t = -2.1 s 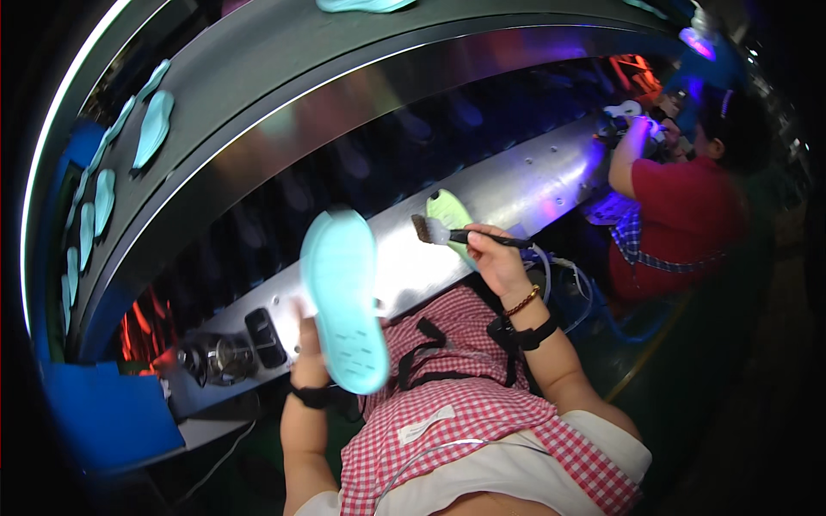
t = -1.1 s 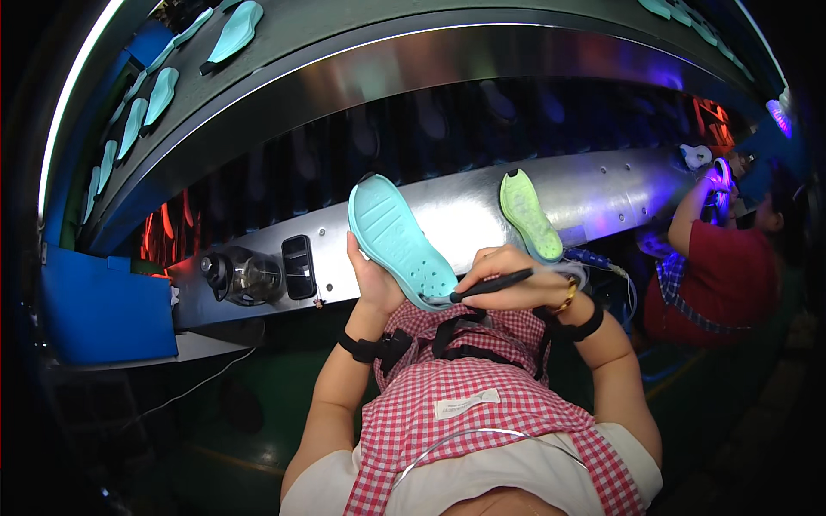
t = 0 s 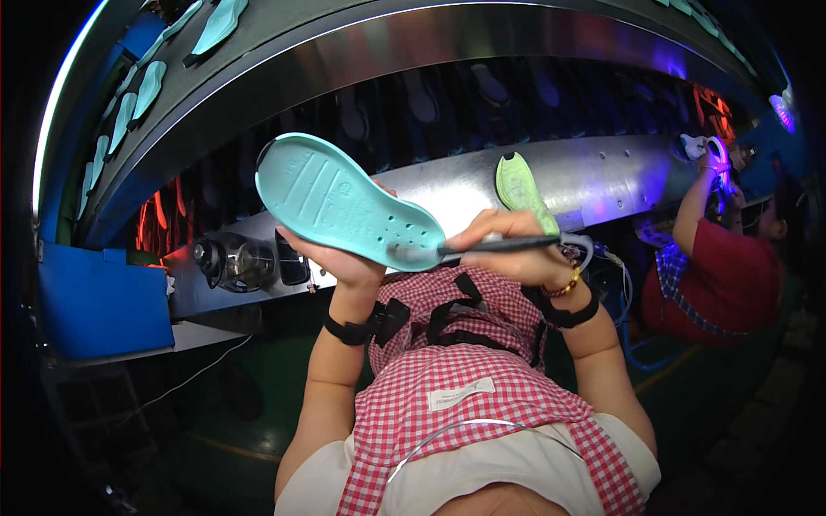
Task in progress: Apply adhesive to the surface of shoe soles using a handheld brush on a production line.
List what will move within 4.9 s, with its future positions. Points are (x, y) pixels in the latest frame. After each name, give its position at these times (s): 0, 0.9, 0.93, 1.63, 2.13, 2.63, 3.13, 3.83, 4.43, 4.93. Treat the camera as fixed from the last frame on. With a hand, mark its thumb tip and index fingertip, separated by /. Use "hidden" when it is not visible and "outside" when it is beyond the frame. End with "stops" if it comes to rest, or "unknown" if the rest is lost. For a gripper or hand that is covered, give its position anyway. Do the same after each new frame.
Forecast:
black-handled adhesive brush: (467, 246) (474, 270) (472, 262) (484, 261) (485, 282) (458, 284) (478, 238) (448, 261) (449, 253) (474, 248)
turquoise shoe sole: (346, 209) (446, 201) (449, 201) (432, 235) (381, 228) (388, 227) (368, 220) (376, 177) (377, 160) (445, 226)
left hand: (275, 234)/(338, 167) (387, 210)/(426, 206) (391, 210)/(428, 207) (366, 234)/(405, 235) (306, 217)/(355, 204) (330, 219)/(387, 192) (297, 219)/(365, 166) (319, 211)/(382, 176) (322, 196)/(379, 167) (409, 207)/(432, 206)
right hand: (469, 271)/(458, 252) (473, 282)/(458, 267) (475, 276)/(460, 261) (496, 274)/(480, 263) (496, 294)/(485, 278) (455, 291)/(445, 277) (471, 252)/(461, 231) (453, 268)/(440, 254) (451, 265)/(436, 251) (484, 263)/(466, 253)

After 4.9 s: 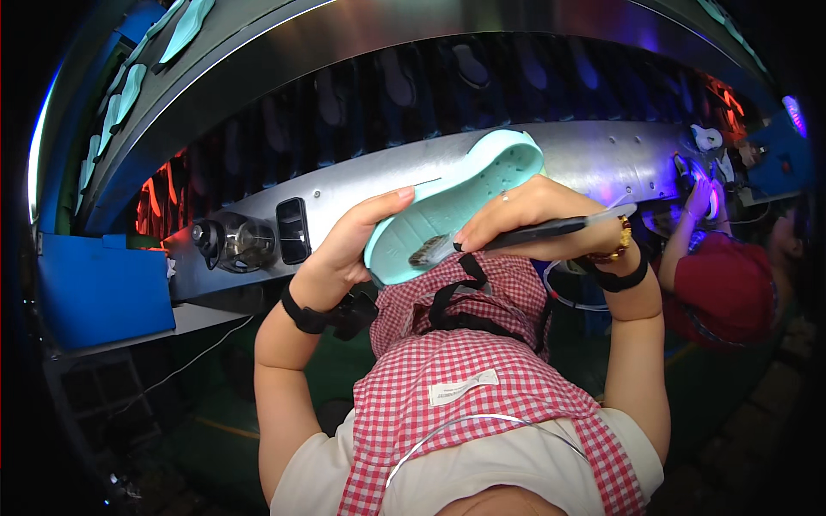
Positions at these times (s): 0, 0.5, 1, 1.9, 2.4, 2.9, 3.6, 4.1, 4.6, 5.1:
black-handled adhesive brush: (484, 241) (525, 224) (505, 182) (579, 207) (637, 206) (628, 191) (511, 176) (481, 245) (508, 215) (511, 274)
turquoise shoe sole: (448, 209) (436, 211) (429, 190) outside outside stops
turquoise shoe sole: hidden hidden hidden outside outside outside (451, 203) (405, 193) (429, 219) (360, 195)
left hand: (408, 191)/(435, 189) (413, 195)/(436, 189) (397, 190)/(436, 185) outside unknown
right hand: (496, 260)/(474, 248) (532, 240)/(511, 223) (504, 185)/(495, 174) (609, 215)/(583, 188) (642, 211)/(636, 193) (635, 193)/(627, 181) (518, 178)/(510, 164) (477, 259)/(464, 240) (499, 250)/(484, 224) (512, 278)/(499, 257)

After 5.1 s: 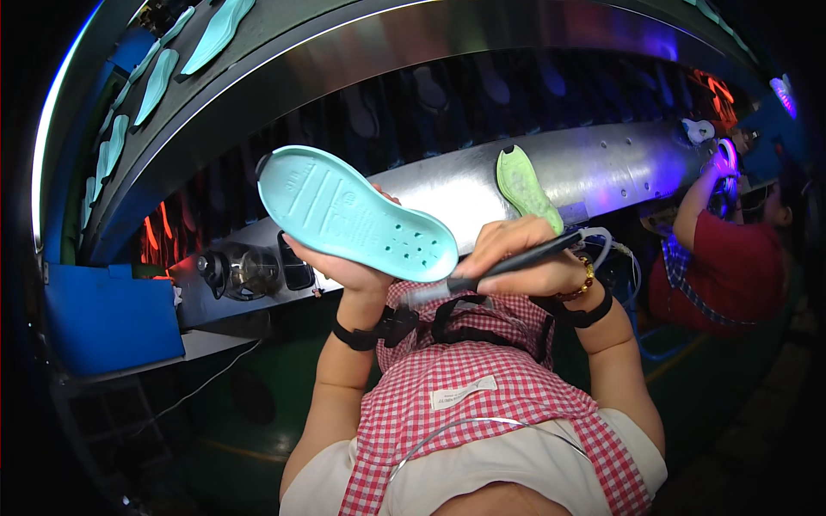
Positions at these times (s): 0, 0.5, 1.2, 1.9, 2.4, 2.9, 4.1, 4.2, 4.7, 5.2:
black-handled adhesive brush: (480, 276) (466, 239) (478, 268) (500, 278) (453, 274) (471, 238) (449, 265) (460, 240) (465, 269) (491, 271)
turquoise shoe sole: (354, 217) (366, 168) (461, 222) (406, 236) (388, 227) (378, 224) (386, 167) (386, 163) (415, 165) (455, 239)
left hand: (286, 236)/(346, 172) (318, 220)/(381, 170) (415, 220)/(445, 210) (325, 218)/(370, 213) (330, 210)/(394, 188) (304, 212)/(378, 175) (332, 206)/(388, 173) (336, 204)/(388, 171) (356, 183)/(408, 171) (427, 222)/(445, 223)
right hand: (482, 280)/(468, 262) (474, 247)/(463, 232) (485, 286)/(468, 277) (508, 285)/(493, 267) (452, 279)/(443, 266) (465, 268)/(452, 249) (454, 263)/(439, 246) (459, 258)/(444, 242) (467, 290)/(451, 274) (495, 278)/(476, 274)

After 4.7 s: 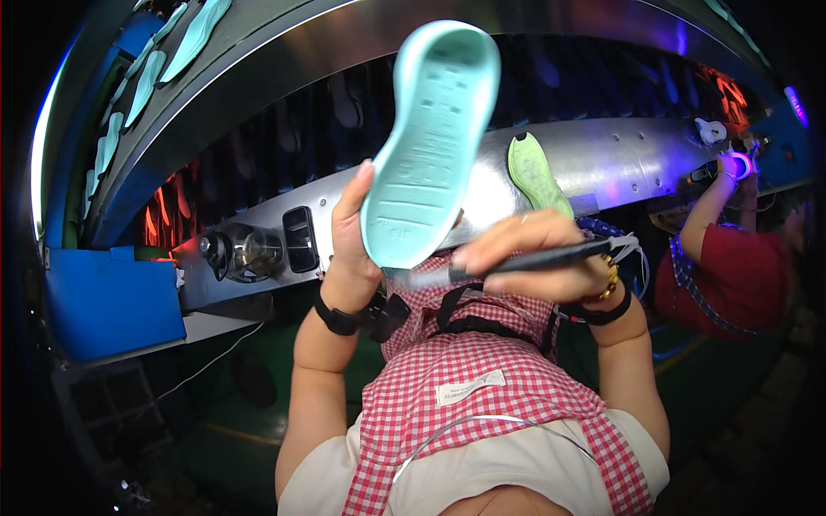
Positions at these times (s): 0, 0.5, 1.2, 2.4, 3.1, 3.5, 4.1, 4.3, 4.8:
black-handled adhesive brush: (488, 267) (511, 268) (494, 239) (616, 192) (661, 185) (651, 184) (592, 205) (586, 206) (467, 183)
turquoise shoe sole: (429, 148) (467, 228) (456, 206) (217, 5) stops
turquoise shoe sole: hidden hidden hidden hidden outside outside (373, 4) (370, 173) (436, 237)
left hand: (365, 165)/(424, 154) (443, 210)/(460, 212) (414, 199)/(444, 198) unknown
right hand: (489, 289)/(472, 272) (515, 275)/(494, 270) (507, 247)/(489, 229) (628, 195)/(620, 183) (668, 188)/(661, 179) (657, 188)/(650, 176) (599, 207)/(596, 196) (591, 206)/(587, 194) (462, 188)/(457, 174)

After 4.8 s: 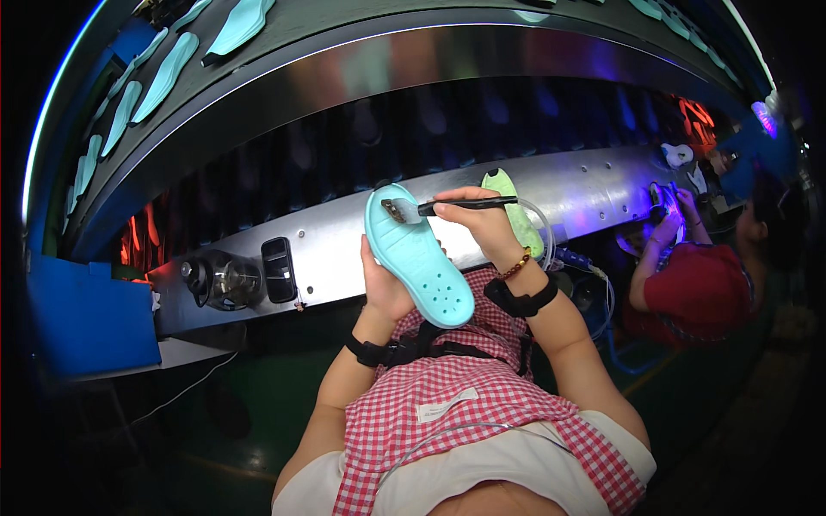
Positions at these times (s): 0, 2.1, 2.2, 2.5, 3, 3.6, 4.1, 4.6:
black-handled adhesive brush: (444, 208) (459, 270) (457, 258) (457, 264) (484, 277) (482, 290) (425, 273) (445, 300)
turquoise shoe sole: (417, 257) (396, 190) (403, 193) (429, 214) (429, 245) (396, 248) (372, 241) (360, 234)
left hand: (364, 236)/(425, 221) (342, 225)/(391, 209) (343, 224)/(391, 210) (385, 221)/(414, 217) (394, 239)/(416, 238) (321, 233)/(361, 241) (319, 226)/(377, 204) (289, 230)/(354, 185)
right hand: (440, 212)/(435, 201) (454, 275)/(442, 260) (456, 272)/(444, 257) (457, 278)/(445, 265) (489, 289)/(470, 281) (484, 305)/(474, 291) (423, 278)/(415, 264) (443, 306)/(428, 290)

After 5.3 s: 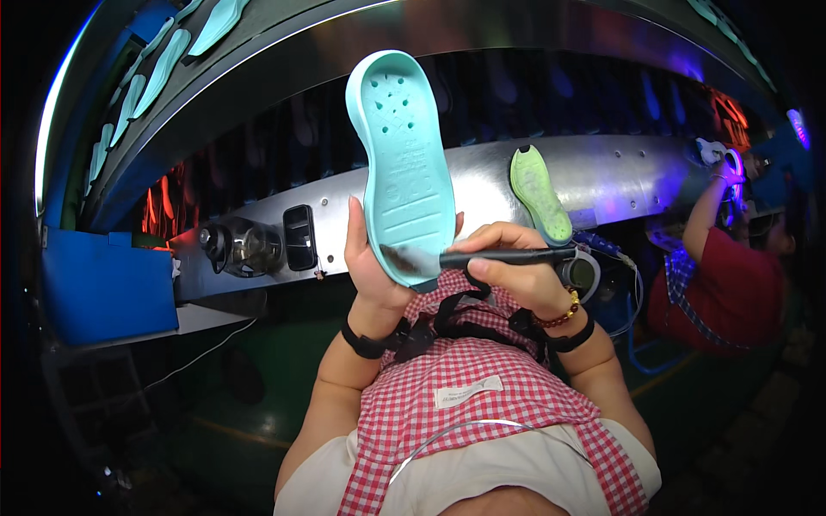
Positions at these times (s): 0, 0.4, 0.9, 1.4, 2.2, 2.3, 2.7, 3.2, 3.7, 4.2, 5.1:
black-handled adhesive brush: (471, 259) (485, 235) (493, 271) (522, 269) (507, 204) (518, 192) (600, 249) (590, 242) (609, 221) (572, 204) (505, 196)
turquoise shoe sole: (404, 170) (404, 151) (450, 167) (462, 225) (439, 198) (440, 199) (387, 129) outside stops
turquoise shoe sole: hidden hidden hidden hidden hidden hidden outside outside outside (430, 211) (437, 234)
left hand: (343, 205)/(406, 167) (349, 195)/(409, 163) (396, 180)/(436, 172) (435, 212)/(455, 218) (413, 202)/(446, 198) (415, 205)/(448, 203) (304, 158)/(385, 129) outside outside (389, 206)/(444, 195) (370, 206)/(446, 186)
right hand: (482, 257)/(471, 241) (488, 247)/(475, 225) (497, 293)/(484, 279) (526, 270)/(504, 270) (504, 208)/(497, 195) (509, 192)/(506, 176) (610, 260)/(597, 237) (594, 257)/(589, 229) (614, 226)/(611, 209) (582, 208)/(578, 191) (507, 203)/(496, 186)

